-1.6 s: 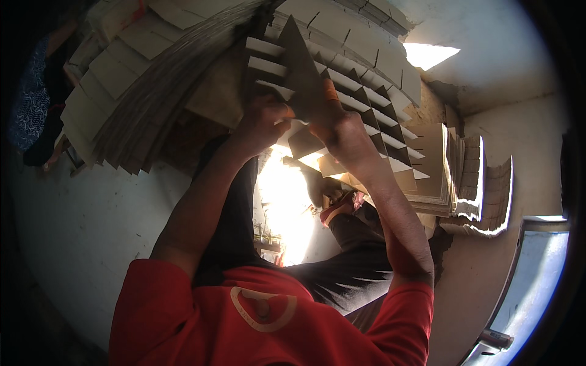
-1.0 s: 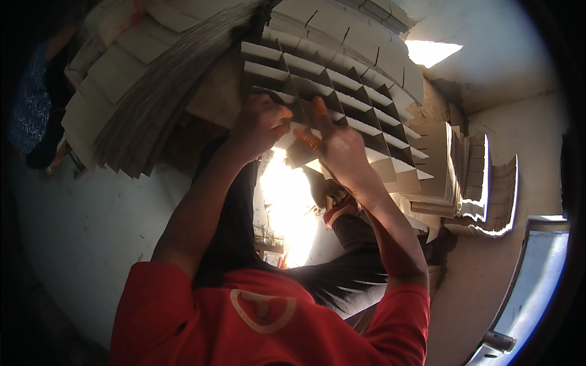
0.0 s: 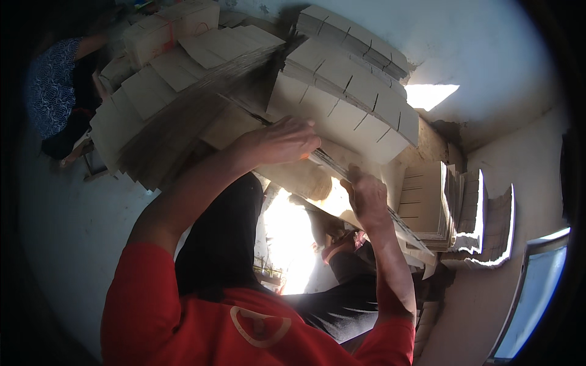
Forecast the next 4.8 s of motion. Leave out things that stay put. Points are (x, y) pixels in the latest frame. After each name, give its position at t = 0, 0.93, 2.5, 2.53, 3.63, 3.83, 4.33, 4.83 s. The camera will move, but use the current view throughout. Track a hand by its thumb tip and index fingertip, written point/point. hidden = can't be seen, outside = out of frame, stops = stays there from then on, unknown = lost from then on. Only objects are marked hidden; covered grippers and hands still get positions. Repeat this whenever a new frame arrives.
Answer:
cardboard divider grid: (337, 169) (182, 73) hidden hidden hidden hidden hidden hidden
short slotted cardboard sheet: hidden (420, 197) (450, 172) (447, 172) (431, 165) (427, 162) (425, 161) (430, 161)
long slotted cardboard strip: (353, 84) (353, 84) (362, 96) (364, 96) (337, 160) (343, 167) (345, 164) (348, 163)
long slotted cardboard strip: hidden hidden hidden hidden (368, 93) (368, 92) (355, 93) (353, 102)
left hand: (301, 145)/(305, 141) (170, 98)/(162, 91) (377, 119)/(384, 116) (378, 121)/(386, 118) (366, 204)/(377, 185) (386, 134)/(388, 117) (363, 116)/(375, 113) (372, 117)/(383, 113)
right hand: (348, 183)/(353, 170) (431, 212)/(441, 209) (427, 198)/(428, 200) (425, 198)/(425, 201) (404, 186)/(401, 189) (403, 182)/(399, 187) (396, 183)/(393, 187) (402, 182)/(399, 186)

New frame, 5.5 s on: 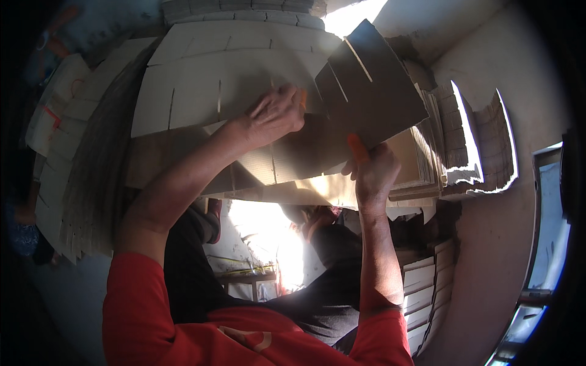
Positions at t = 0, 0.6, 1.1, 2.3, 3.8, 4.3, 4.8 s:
short slotted cardboard sheet: (368, 94) (363, 111) (353, 102) (348, 116) (351, 114) (356, 112) (351, 137)
long slotted cardboard strip: (252, 160) (256, 166) (259, 171) hidden (268, 169) (268, 175) (268, 180)
long slotted cardboard strip: (236, 87) (247, 147) (258, 144) hidden (265, 147) (264, 152) (263, 156)
long slotted cardboard strip: (247, 35) (247, 35) (245, 44) (255, 143) (261, 120) (265, 123) (268, 126)
long slotted cardboard strip: hidden hidden hidden (249, 47) (251, 79) (253, 143) (264, 106)
left hand: (280, 112)/(282, 109) (297, 171)/(306, 159) (264, 71)/(270, 59) (301, 169)/(311, 156) (296, 92)/(308, 80) (309, 157)/(323, 141) (256, 127)/(245, 114)
right hand: (353, 139)/(356, 134) (360, 140)/(359, 149) (343, 140)/(344, 146) (350, 142)/(357, 149) (347, 140)/(356, 126) (351, 153)/(380, 110) (353, 83)/(340, 70)

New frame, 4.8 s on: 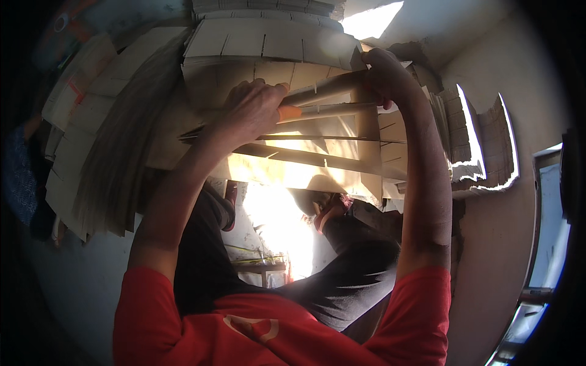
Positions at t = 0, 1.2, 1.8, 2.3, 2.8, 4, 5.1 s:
long slotted cardboard strip: (293, 163) (290, 162) (304, 155) (296, 155) (291, 169) (266, 177) (266, 177)
long slotted cardboard strip: (293, 138) (289, 135) (301, 133) (294, 131) (288, 142) (277, 145) (287, 145)
long slotted cardboard strip: (298, 113) (285, 115) (296, 113) (288, 114) (288, 114) (272, 113) (269, 116)
long slotted cardboard strip: (295, 94) (287, 101) (309, 105) (286, 110) (286, 110) (286, 110) (270, 94)
short slotted cardboard sheet: hidden (399, 136) (400, 133) (417, 121) (392, 112) (360, 115) (321, 111)
left hand: (287, 112)/(278, 100) (213, 98)/(228, 87) (248, 130)/(254, 111) (265, 149)/(272, 129) (269, 161)/(274, 151) (258, 134)/(267, 126) (257, 92)/(262, 82)
right hand: (372, 80)/(361, 69) (382, 161)/(377, 137) (416, 143)/(428, 135) (427, 141)/(438, 141) (433, 141)/(446, 113) (396, 148)/(411, 111) (352, 149)/(350, 110)

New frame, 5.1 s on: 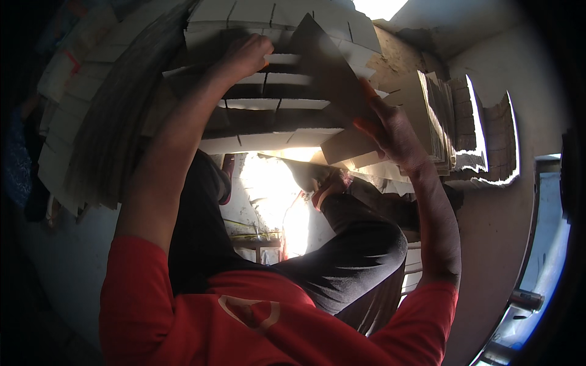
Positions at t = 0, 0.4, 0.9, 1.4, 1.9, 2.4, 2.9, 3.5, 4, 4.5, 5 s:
long slotted cardboard strip: (266, 142) (266, 142) (293, 140) (307, 140) (298, 144) (284, 147) (268, 153) (266, 147) (269, 145) (294, 143) (282, 146)
long slotted cardboard strip: (266, 112) (266, 112) (266, 112) (266, 112) (266, 112) (281, 115) (269, 112) (267, 114) (272, 114) (287, 113) (287, 113)
long slotted cardboard strip: (275, 62) (277, 58) (180, 76) stops
short slotted cardboard sheet: (330, 78) (328, 78) (326, 100) (332, 104) stops
short slotted cardboard sheet: (407, 114) (407, 114) (407, 114) (408, 115) (414, 110) (390, 74) (310, 82) (282, 80) (279, 104) (293, 160) (293, 160)
short slotted cardboard sheet: hidden hidden hidden hidden hidden hidden hidden (402, 118) (402, 118) (404, 116) (426, 100)
left hand: (261, 60)/(267, 50) (262, 60)/(270, 44) (282, 144)/(286, 135) (264, 146)/(273, 124) (261, 144)/(258, 122) (256, 144)/(257, 133) (255, 145)/(260, 137) (255, 141)/(261, 130) (254, 138)/(256, 128) (238, 141)/(235, 119) (230, 139)/(225, 118)
right hand: (358, 120)/(359, 81) (355, 127)/(352, 77) (351, 148)/(345, 107) (417, 136)/(434, 131) (437, 124)/(438, 132) (424, 124)/(448, 93) (363, 121)/(385, 75) (329, 126)/(336, 79) (305, 140)/(305, 107) (419, 130)/(430, 127) (439, 116)/(441, 121)

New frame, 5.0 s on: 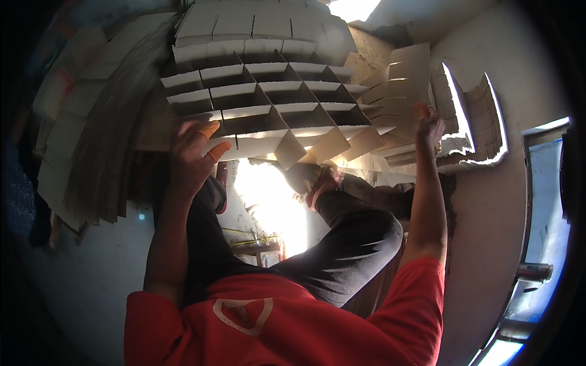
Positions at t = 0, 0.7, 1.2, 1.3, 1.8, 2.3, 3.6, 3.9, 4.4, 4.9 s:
long slotted cardboard strip: (270, 145) (242, 145) (240, 146) (239, 147) (234, 147) (235, 143) (266, 141) (261, 141) hidden hidden
long slotted cardboard strip: (270, 116) (232, 119) (228, 119) (227, 120) (224, 119) (227, 117) (263, 113) (259, 115) hidden hidden
long slotted cardboard strip: (266, 92) (266, 92) (266, 92) (266, 92) (266, 92) (266, 92) (262, 91) (253, 92) hidden hidden
short slotted cardboard sheet: (406, 91) (243, 74) (236, 80) (238, 76) (216, 93) (198, 99) (217, 117) (216, 120) hidden hidden
cardboard divider grid: hidden hidden hidden hidden hidden hidden hidden hidden (252, 109) (193, 99)
left hand: (222, 145)/(215, 125) (221, 148)/(219, 140) (223, 146)/(220, 140) (223, 148)/(221, 139) (224, 146)/(223, 138) (225, 144)/(221, 137) (224, 141)/(223, 132) (223, 146)/(219, 122) (226, 101)/(238, 68) (199, 113)/(207, 97)
right hand: (420, 105)/(422, 110) (292, 64)/(294, 25) (284, 66)/(285, 27) (285, 64)/(286, 26) (261, 85)/(252, 53) (237, 106)/(225, 77) (250, 146)/(238, 114) (259, 97)/(270, 75) (277, 116)/(282, 103) (307, 107)/(299, 78)

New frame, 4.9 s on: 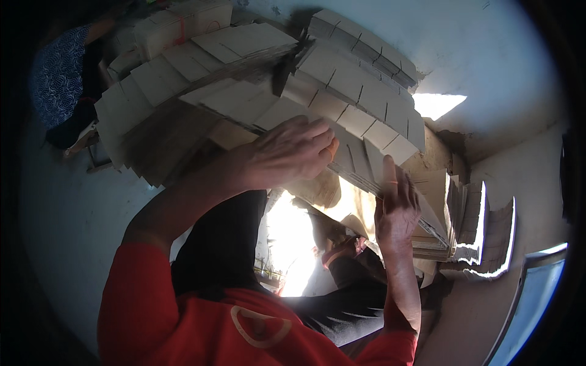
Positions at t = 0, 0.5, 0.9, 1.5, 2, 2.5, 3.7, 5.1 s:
cardboard divider grid: (316, 142) (168, 75) (223, 61) (234, 69) stops
short slotted cardboard sheet: (428, 197) (427, 205) (428, 207) (441, 194) (477, 186) (456, 195) (445, 179) (435, 167)
long slotted cardboard strip: (359, 87) (359, 87) (359, 87) (359, 87) (358, 92) (355, 93) (340, 128) (326, 179)
long slotted cardboard strip: hidden hidden hidden hidden hidden hidden (378, 96) (364, 122)
left hand: (308, 152)/(321, 144) (194, 78)/(186, 70) (219, 85)/(218, 70) (328, 139)/(333, 126) (382, 131)/(389, 115) (385, 121)/(387, 119) (377, 175)/(388, 169) (381, 159)/(384, 155)
right hand: (384, 189)/(391, 166) (415, 219)/(419, 214) (437, 225)/(445, 223) (446, 220)/(451, 223) (447, 215)/(452, 214) (442, 210)/(441, 215) (420, 196)/(418, 198) (405, 187)/(402, 189)

